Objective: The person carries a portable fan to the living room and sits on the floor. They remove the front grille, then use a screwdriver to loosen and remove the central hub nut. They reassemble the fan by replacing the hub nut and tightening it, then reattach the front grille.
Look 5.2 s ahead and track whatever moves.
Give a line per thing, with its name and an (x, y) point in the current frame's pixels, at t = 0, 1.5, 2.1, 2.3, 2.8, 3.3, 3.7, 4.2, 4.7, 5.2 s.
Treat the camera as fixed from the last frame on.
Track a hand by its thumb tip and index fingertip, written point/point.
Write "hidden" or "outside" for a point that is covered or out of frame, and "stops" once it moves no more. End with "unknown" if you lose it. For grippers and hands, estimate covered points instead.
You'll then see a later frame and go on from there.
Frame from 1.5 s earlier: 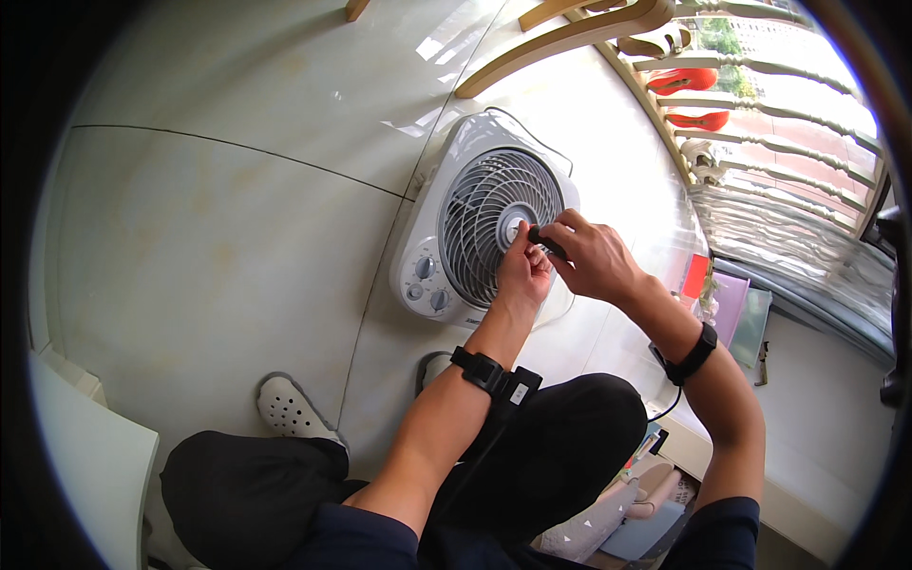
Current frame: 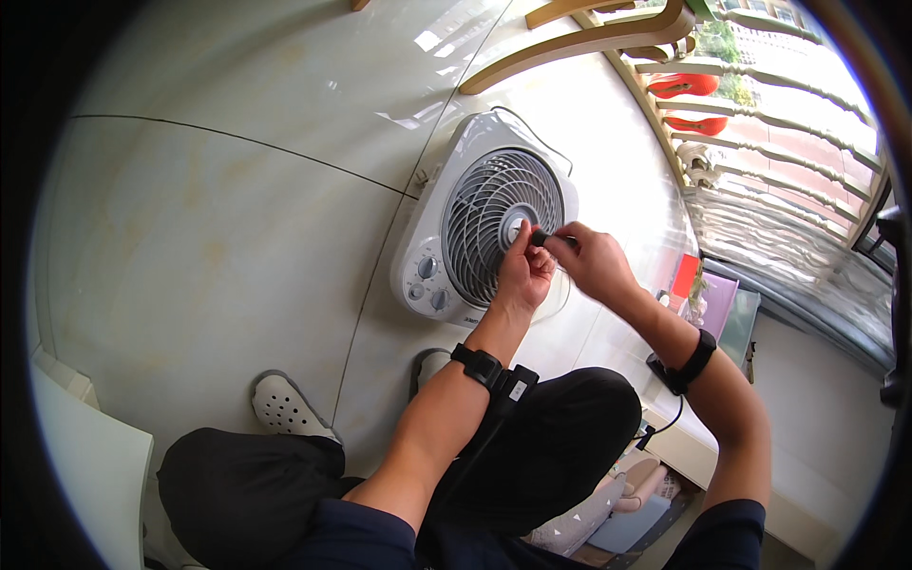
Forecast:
left hand: (521, 220)/(530, 230) (520, 225)/(531, 233) (510, 243)/(511, 216) (514, 238)/(513, 214) (515, 230)/(516, 218) (515, 229)/(516, 218) (515, 230)/(515, 219) (512, 236)/(516, 222) (513, 239)/(518, 231) (513, 237)/(516, 230)
right hand: (550, 240)/(555, 239) (552, 244)/(559, 230) (540, 238)/(546, 229) (560, 240)/(556, 226) (562, 237)/(553, 224) (556, 235)/(549, 225) (548, 227)/(553, 218) (563, 246)/(557, 231) (562, 254)/(550, 240) (562, 254)/(549, 243)

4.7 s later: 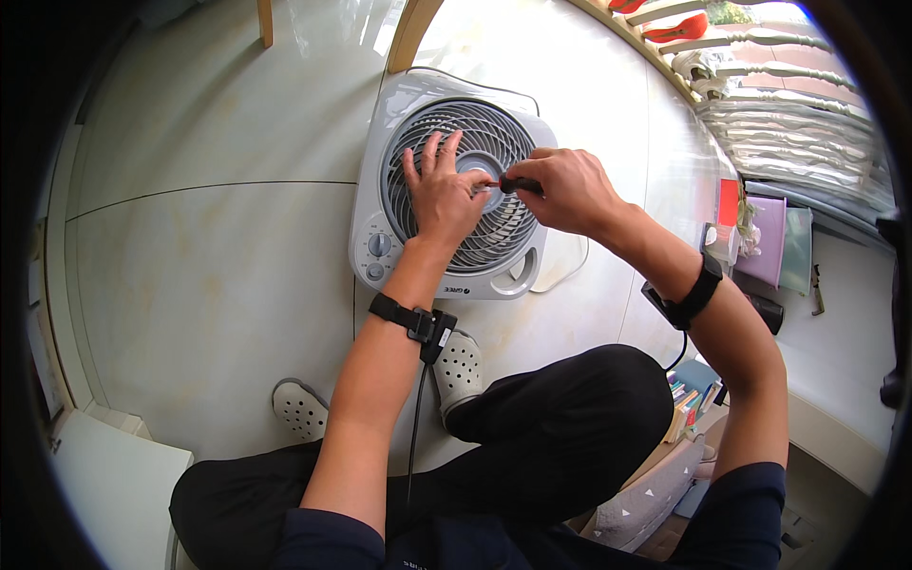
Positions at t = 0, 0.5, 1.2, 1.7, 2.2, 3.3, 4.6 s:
right hand: (529, 191)/(513, 180) (531, 191)/(513, 183) (532, 191)/(507, 184) (531, 191)/(509, 181) (530, 199)/(505, 188) (494, 184)/(501, 191) (502, 199)/(498, 182)

